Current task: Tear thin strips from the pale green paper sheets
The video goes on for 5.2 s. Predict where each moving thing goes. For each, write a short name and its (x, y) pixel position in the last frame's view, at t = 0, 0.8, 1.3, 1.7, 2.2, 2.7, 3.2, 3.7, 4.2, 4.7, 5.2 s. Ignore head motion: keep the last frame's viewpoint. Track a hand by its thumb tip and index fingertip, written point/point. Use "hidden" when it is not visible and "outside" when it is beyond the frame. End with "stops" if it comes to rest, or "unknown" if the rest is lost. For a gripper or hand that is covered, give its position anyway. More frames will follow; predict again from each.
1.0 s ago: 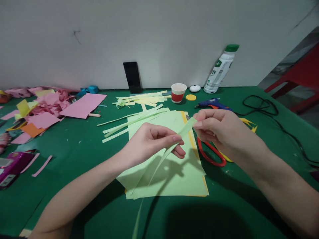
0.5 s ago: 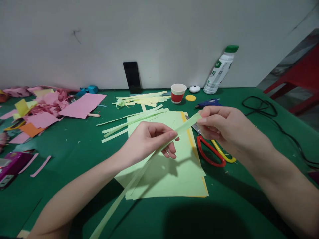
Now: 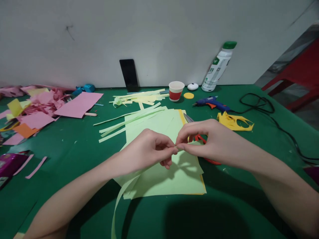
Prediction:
folded pale green paper strip: (136, 175) (142, 171) (142, 174) (132, 167) (138, 172) (136, 171) (142, 161) (144, 167) (152, 168) (161, 159) (176, 151)
left hand: (180, 152)/(175, 163) (175, 155)/(173, 164) (175, 158)/(175, 171) (168, 155)/(166, 163) (171, 157)/(170, 169) (173, 158)/(172, 167) (175, 147)/(172, 156) (180, 146)/(179, 160) (187, 155)/(187, 171) (188, 160)/(184, 172) (185, 162)/(176, 168)
right hand: (181, 146)/(181, 154) (203, 130)/(207, 137) (179, 154)/(179, 159) (195, 142)/(201, 145) (175, 153)/(173, 159) (187, 155)/(187, 161) (193, 131)/(188, 131) (184, 145)/(187, 150) (193, 145)/(200, 149) (206, 141)/(212, 148) (213, 133)/(219, 139)

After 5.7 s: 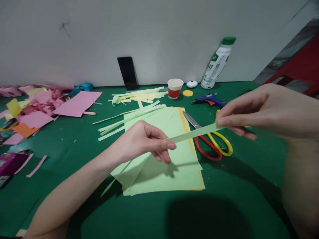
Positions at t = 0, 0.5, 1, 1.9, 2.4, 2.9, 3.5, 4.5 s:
folded pale green paper strip: (177, 139) (183, 132) (190, 133) (197, 150) (204, 138) (210, 130) (216, 145) (235, 157)
left hand: (179, 148)/(174, 155) (176, 144)/(172, 149) (174, 146)/(168, 149) (182, 158)/(177, 163) (176, 145)/(171, 151) (170, 141)/(167, 146) (156, 135)/(156, 140) (169, 142)/(176, 145)
right hand: (210, 124)/(215, 131) (225, 111)/(227, 119) unknown

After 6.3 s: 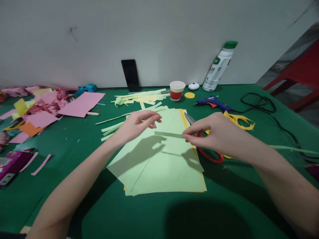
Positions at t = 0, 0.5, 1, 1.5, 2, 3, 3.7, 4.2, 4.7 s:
folded pale green paper strip: (224, 142) (207, 148) (200, 147) (191, 145) (185, 150) (177, 144) (168, 132) (165, 128) (160, 139)
left hand: (158, 117)/(162, 122) (171, 135)/(166, 145) (172, 139)/(172, 147) (162, 131)/(160, 141) (169, 142)/(170, 139) (161, 139)/(161, 140) (155, 127)/(152, 133) (160, 127)/(161, 131) (169, 139)/(168, 144)
right hand: (188, 137)/(188, 145) (174, 137)/(174, 140) (178, 140)/(178, 144) (183, 142)/(185, 144) (183, 147)/(181, 152) (186, 148)/(189, 152) (193, 141)/(199, 144) (191, 121)/(187, 120) (174, 137)/(172, 140)

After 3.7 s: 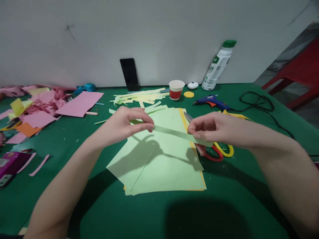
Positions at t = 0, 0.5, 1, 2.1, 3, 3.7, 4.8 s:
folded pale green paper strip: (167, 131) (164, 127) (159, 138) (147, 124) (154, 139) (162, 138) (144, 123)
left hand: (155, 126)/(151, 133) (160, 126)/(160, 130) (168, 138)/(167, 143) (151, 124)/(153, 129) (162, 138)/(168, 144) (165, 138)/(167, 144) (146, 125)/(151, 130)
right hand: (193, 140)/(199, 143) (191, 120)/(187, 118) (174, 136)/(172, 139) (207, 102)/(202, 103) (172, 136)/(170, 138) (175, 136)/(172, 139) (213, 95)/(207, 99)

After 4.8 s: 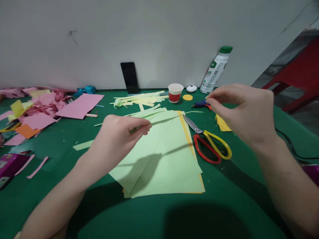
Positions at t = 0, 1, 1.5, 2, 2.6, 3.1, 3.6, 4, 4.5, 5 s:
folded pale green paper strip: (144, 126) (169, 135) (186, 124) (192, 132) (173, 140) (183, 131) (197, 114) (160, 127) stops
left hand: (145, 128)/(150, 133) (157, 132)/(160, 135) (142, 120)/(143, 124) (154, 119)/(159, 117) (168, 141)/(172, 142) (151, 127)/(154, 130) (145, 120)/(145, 126) (165, 133)/(169, 135) (166, 131)/(168, 131) (167, 133)/(169, 127)
right hand: (209, 100)/(204, 103) (182, 140)/(193, 155) unknown

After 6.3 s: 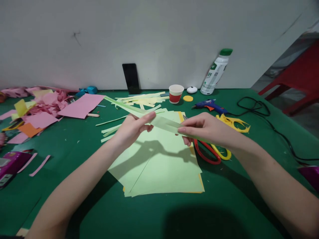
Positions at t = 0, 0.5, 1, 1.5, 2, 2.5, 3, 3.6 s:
folded pale green paper strip: (165, 124) (178, 127) (171, 141) (169, 116) (146, 134) (151, 138) (154, 139) (159, 134)
left hand: (156, 113)/(151, 124) (117, 90)/(121, 99) (159, 129)/(170, 120) (148, 123)/(158, 102) (171, 137)/(176, 129) (168, 136)/(171, 130) (169, 140)/(171, 137) (163, 133)/(165, 141)
right hand: (177, 134)/(186, 143) (186, 134)/(195, 141) (171, 145)/(162, 144) (194, 116)/(204, 128) (173, 139)/(175, 143) (174, 136)/(174, 132) (182, 134)/(181, 139) (199, 108)/(197, 105)

